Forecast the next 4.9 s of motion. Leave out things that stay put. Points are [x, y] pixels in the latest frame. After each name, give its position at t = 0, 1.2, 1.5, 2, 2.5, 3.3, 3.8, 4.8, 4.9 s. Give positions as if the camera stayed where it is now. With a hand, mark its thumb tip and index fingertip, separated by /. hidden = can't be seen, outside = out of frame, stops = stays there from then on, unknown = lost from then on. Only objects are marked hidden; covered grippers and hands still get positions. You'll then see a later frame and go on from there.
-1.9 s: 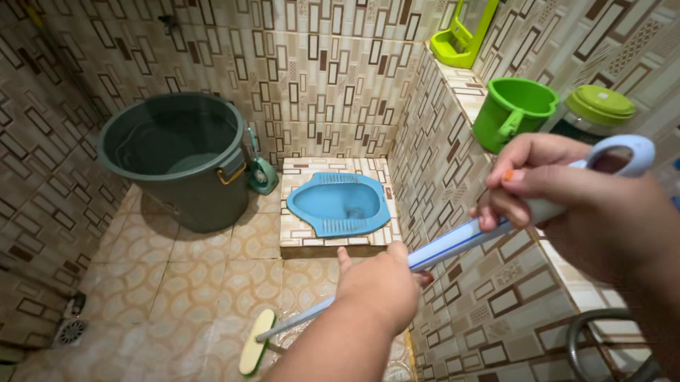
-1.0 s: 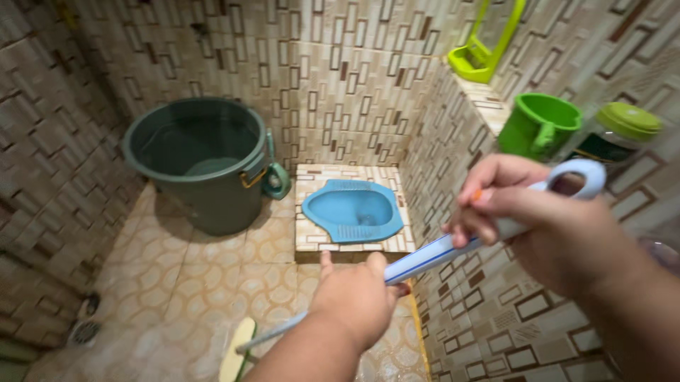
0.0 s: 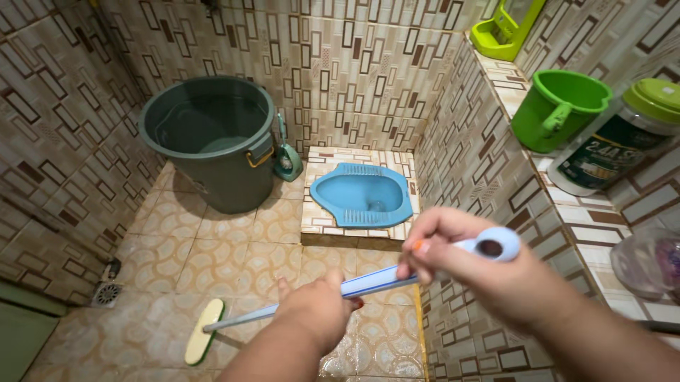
long-handled floor scrub brush: [351, 288] [427, 245] [425, 238] [373, 240] [311, 252] [290, 251] [359, 193] [538, 114] [546, 110]
left hand: [360, 297]/[347, 293] [417, 261]/[413, 262] [417, 253]/[416, 255] [377, 257]/[372, 248] [318, 268]/[319, 267] [308, 269]/[311, 266] [368, 217]/[376, 203] [561, 115]/[547, 92] [560, 113]/[548, 89]
right hand: [426, 246]/[416, 254] [525, 190]/[512, 191] [529, 198]/[516, 204] [440, 232]/[430, 232] [368, 248]/[361, 246] [329, 237]/[323, 240] [442, 103]/[478, 88] [653, 176]/[659, 168] [676, 153]/outside

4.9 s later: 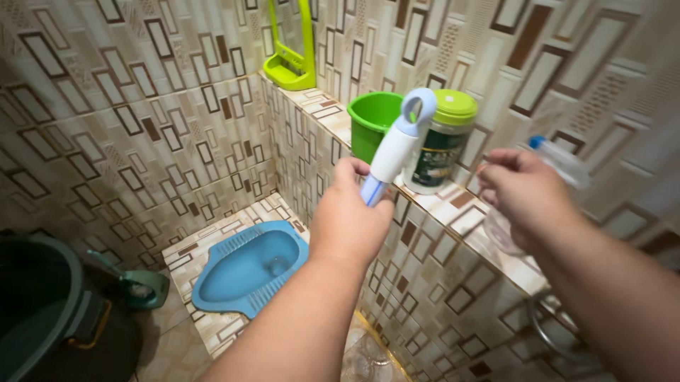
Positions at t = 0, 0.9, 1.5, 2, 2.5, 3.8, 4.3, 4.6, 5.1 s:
long-handled floor scrub brush: [371, 194] [322, 136] [269, 144] outside outside outside [126, 184] [237, 166] [281, 153]
clear plastic jar of white powder with green label: [438, 149] [431, 153] [362, 170] [142, 287] [116, 281] [138, 254] [224, 228] [317, 212] [351, 176]
lime green jar lid: [452, 105] [442, 107] [384, 81] [192, 129] [160, 138] [97, 196] [236, 118] [380, 65] [438, 212]
left hand: [385, 195]/[360, 171] [344, 154]/[353, 128] [388, 188]/[314, 117] [152, 347]/[89, 231] [122, 319]/[69, 213] [138, 302]/[87, 211] [249, 259]/[199, 169] [331, 238]/[294, 174] [370, 206]/[315, 150]
right hand: [476, 168]/[483, 154] [418, 130]/[457, 95] [363, 133]/[390, 63] [123, 195]/[181, 121] [113, 198]/[149, 128] outside [180, 167]/[147, 49] [378, 74]/[334, 17] [423, 223]/[450, 198]

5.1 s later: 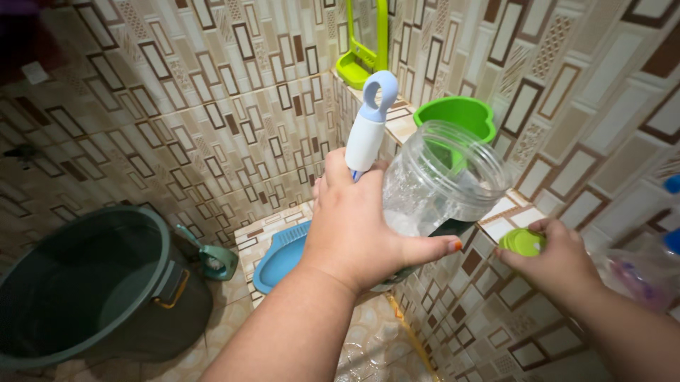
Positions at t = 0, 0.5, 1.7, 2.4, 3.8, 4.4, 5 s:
long-handled floor scrub brush: [356, 175] [342, 177] outside outside hidden hidden hidden
clear plastic jar of white powder with green label: [430, 207] [420, 196] [18, 365] outside hidden hidden hidden
small spoon: hidden hidden hidden outside [97, 325] outside outside
left hand: [452, 250]/[392, 174] [440, 248]/[374, 173] outside outside unknown
right hand: [502, 255]/[540, 230] [489, 213]/[518, 185] [70, 328]/[83, 304] outside [124, 307]/[129, 311] outside outside

